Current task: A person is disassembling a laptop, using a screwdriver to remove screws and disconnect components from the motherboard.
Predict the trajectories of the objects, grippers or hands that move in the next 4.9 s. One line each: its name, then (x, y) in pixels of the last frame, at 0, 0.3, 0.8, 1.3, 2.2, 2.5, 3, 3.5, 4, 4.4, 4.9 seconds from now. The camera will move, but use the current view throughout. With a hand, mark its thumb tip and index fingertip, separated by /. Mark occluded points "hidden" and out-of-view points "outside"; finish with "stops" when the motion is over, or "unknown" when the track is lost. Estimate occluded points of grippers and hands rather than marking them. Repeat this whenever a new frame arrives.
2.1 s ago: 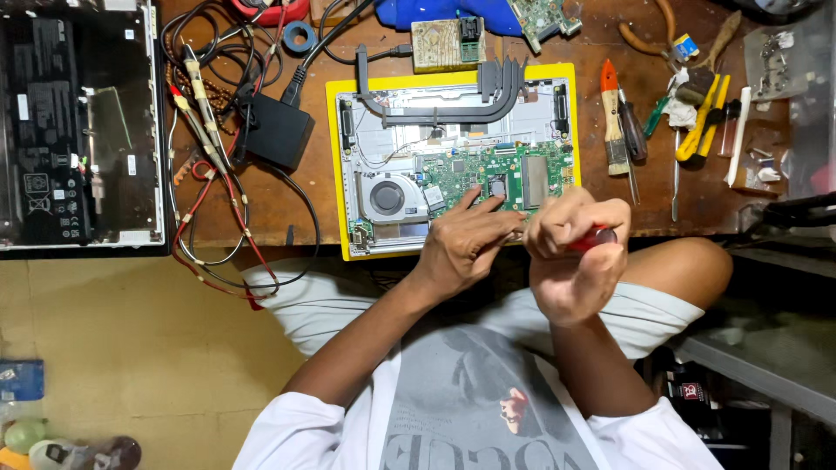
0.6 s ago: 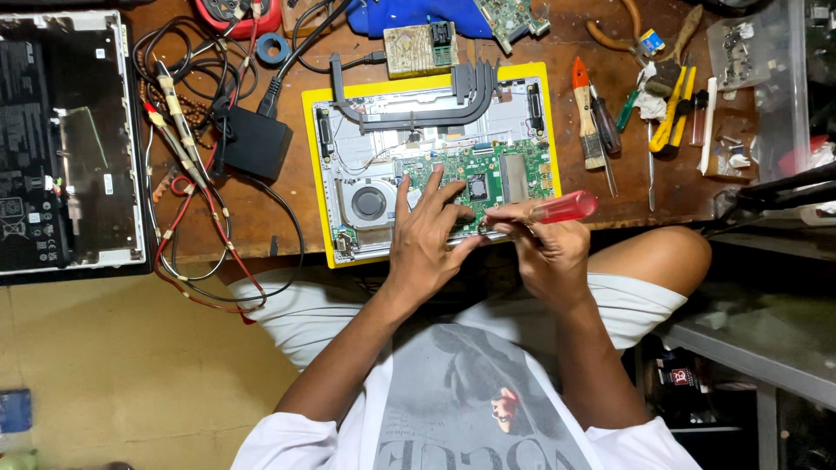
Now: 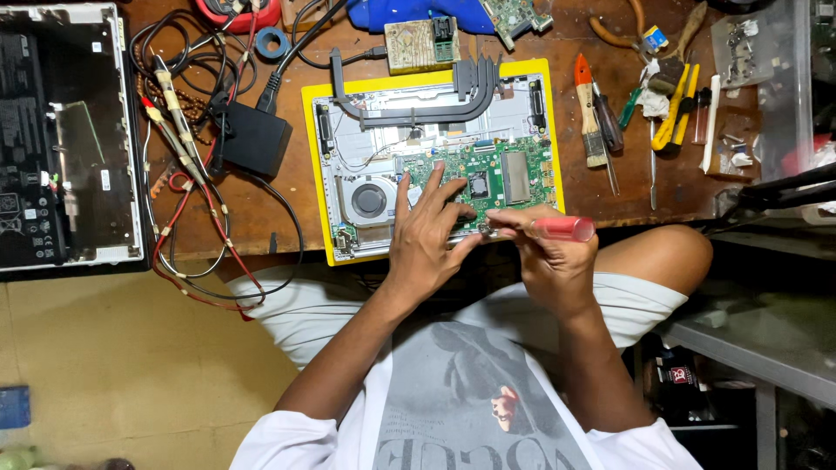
red-handled screwdriver: (533, 227) (540, 224) (606, 189) (584, 177) (542, 123) (510, 108) (510, 69) (499, 113) (513, 91) (510, 94) (528, 97)
left hand: (485, 236)/(470, 218) (487, 236)/(469, 218) (487, 235)/(475, 220) (477, 213)/(481, 205) (455, 199)/(446, 177) (466, 167)/(461, 144) (462, 133)/(475, 143) (481, 129)/(487, 140) (459, 149)/(458, 129) (448, 150)/(457, 137) (452, 150)/(458, 137)
right hand: (493, 226)/(490, 219) (491, 227)/(492, 212) (552, 198)/(539, 189) (554, 186)/(548, 173) (508, 127)/(506, 131) (485, 119)/(486, 120) (531, 47)/(493, 76) (474, 128)/(475, 99) (487, 111)/(474, 109) (475, 120)/(470, 110) (491, 120)/(489, 105)

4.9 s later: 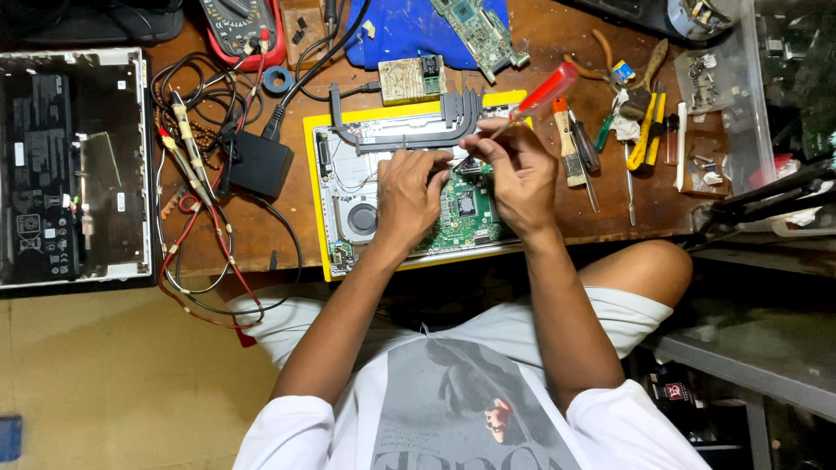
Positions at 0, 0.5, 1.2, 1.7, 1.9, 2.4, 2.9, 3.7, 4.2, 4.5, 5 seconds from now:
red-handled screwdriver: (509, 121) (595, 138) (661, 158) (633, 161) (626, 166) (603, 165) (612, 147) (587, 157) (599, 155) (607, 161) (661, 173)
left hand: (445, 171)/(450, 160) (477, 175)/(474, 173) (460, 181)/(465, 170) (444, 180)/(448, 172) (455, 179)/(459, 172) (531, 184)/(539, 171) (560, 186)/(554, 188) (556, 183)/(548, 188) (517, 194)/(527, 182) (518, 196)/(528, 183) (540, 202)/(537, 199)
right hand: (478, 142)/(475, 128) (560, 143)/(567, 136) (613, 159)/(629, 151) (586, 169)/(594, 164) (581, 171)/(586, 166) (572, 170)/(575, 169) (584, 150)/(583, 129) (544, 166)/(557, 162) (558, 174)/(555, 168) (563, 173)/(560, 167) (605, 174)/(608, 149)

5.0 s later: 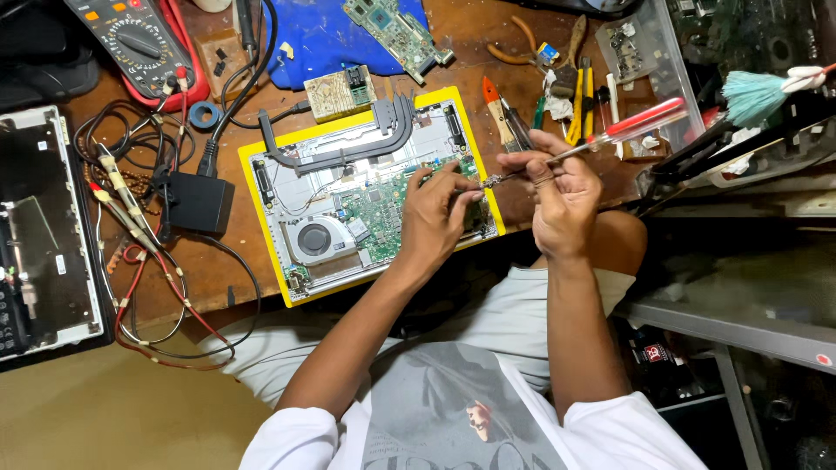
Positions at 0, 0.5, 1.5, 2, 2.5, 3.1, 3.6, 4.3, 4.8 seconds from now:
red-handled screwdriver: (583, 148) (564, 174) (536, 176) (518, 169) (524, 170) (548, 175) (599, 169) (571, 188) (537, 197)
left hand: (479, 194)/(477, 191) (467, 206)/(474, 176) (505, 207)/(502, 206) (504, 202)/(501, 205) (503, 203)/(496, 202) (478, 227)/(472, 207) (485, 218)/(478, 214) (450, 221)/(456, 216) (458, 222)/(459, 216)
right hand: (531, 157)/(531, 132) (522, 180)/(534, 174) (528, 166)/(522, 149) (561, 165)/(506, 173) (499, 190)/(493, 180) (510, 192)/(504, 178) (547, 176)/(553, 164) (526, 194)/(536, 191) (493, 203)/(505, 203)

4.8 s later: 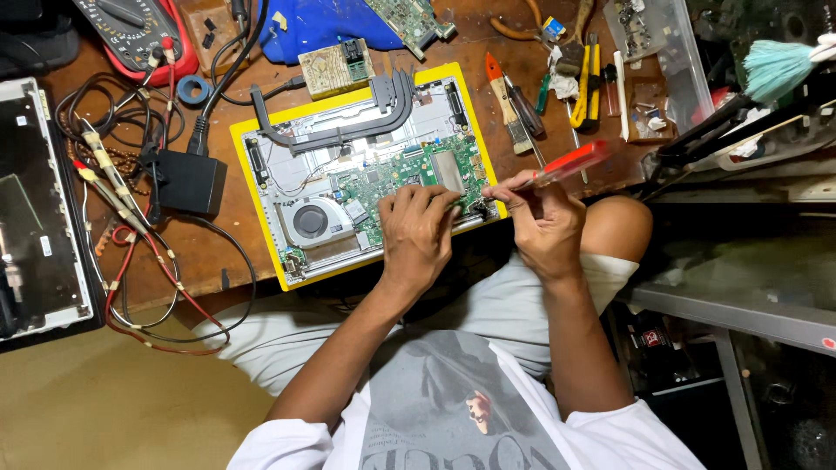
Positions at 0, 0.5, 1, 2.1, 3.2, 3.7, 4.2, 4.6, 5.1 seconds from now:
red-handled screwdriver: (541, 179) (535, 184) (503, 175) (519, 183) (585, 158) (587, 161) (586, 160) (586, 165) (564, 170)
left hand: (458, 206)/(459, 199) (493, 203)/(493, 203) (492, 197)/(487, 203) (447, 203)/(468, 179) (480, 206)/(469, 203) (487, 197)/(483, 196) (492, 201)/(490, 195) (455, 195)/(462, 184) (451, 198)/(463, 183)
right hand: (495, 185)/(507, 185) (578, 164)/(538, 170) (491, 194)/(489, 165) (482, 197)/(481, 189) (558, 166)/(554, 156) (552, 170)/(547, 159) (554, 168)/(551, 158) (549, 171)/(548, 165) (525, 178)/(519, 177)

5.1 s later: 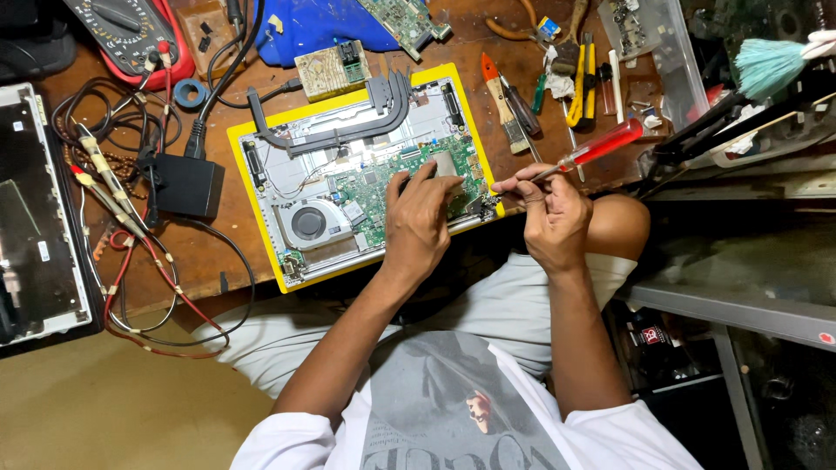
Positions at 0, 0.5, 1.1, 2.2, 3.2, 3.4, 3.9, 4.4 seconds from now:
red-handled screwdriver: (560, 168) (521, 172) (521, 185) (538, 171) (581, 157) (585, 154) (585, 156) (593, 159)
left hand: (448, 197)/(460, 182) (497, 201)/(503, 197) (505, 197)/(506, 199) (492, 223)/(469, 175) (487, 192)/(482, 190) (492, 190)/(489, 187) (500, 189)/(490, 173) (499, 188)/(495, 172)
right hand: (522, 177)/(516, 176) (502, 184)/(509, 152) (526, 192)/(503, 172) (498, 184)/(496, 170) (553, 165)/(553, 157) (552, 164)/(552, 156) (547, 165)/(548, 158) (547, 167)/(551, 163)

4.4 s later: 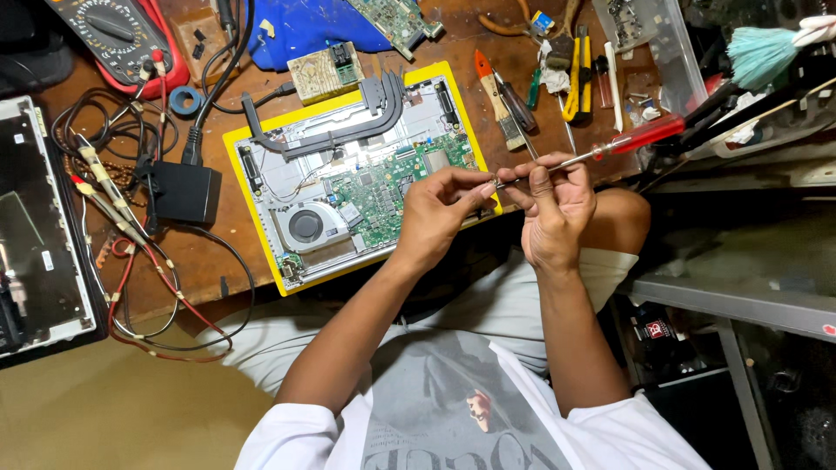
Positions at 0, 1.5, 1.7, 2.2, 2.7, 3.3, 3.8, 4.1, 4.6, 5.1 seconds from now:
red-handled screwdriver: (588, 155) (542, 193) (514, 183) (518, 186) (522, 193) (523, 190) (525, 184) (534, 178) (596, 162) (570, 154)
left hand: (494, 187)/(489, 170) (510, 211)/(506, 213) (502, 207)/(501, 214) (507, 207)/(504, 208) (505, 204)/(495, 210) (504, 203)/(495, 206) (504, 214)/(484, 194) (487, 218)/(474, 201) (482, 206)/(476, 203) (462, 188)/(462, 186)
right hand: (541, 164)/(546, 160) (583, 167)/(546, 195) (547, 175)/(504, 193) (499, 187)/(503, 189) (492, 198)/(494, 191) (491, 193)/(490, 184) (492, 195)/(495, 185) (496, 190)/(495, 176) (549, 170)/(548, 156) (541, 161)/(540, 147)

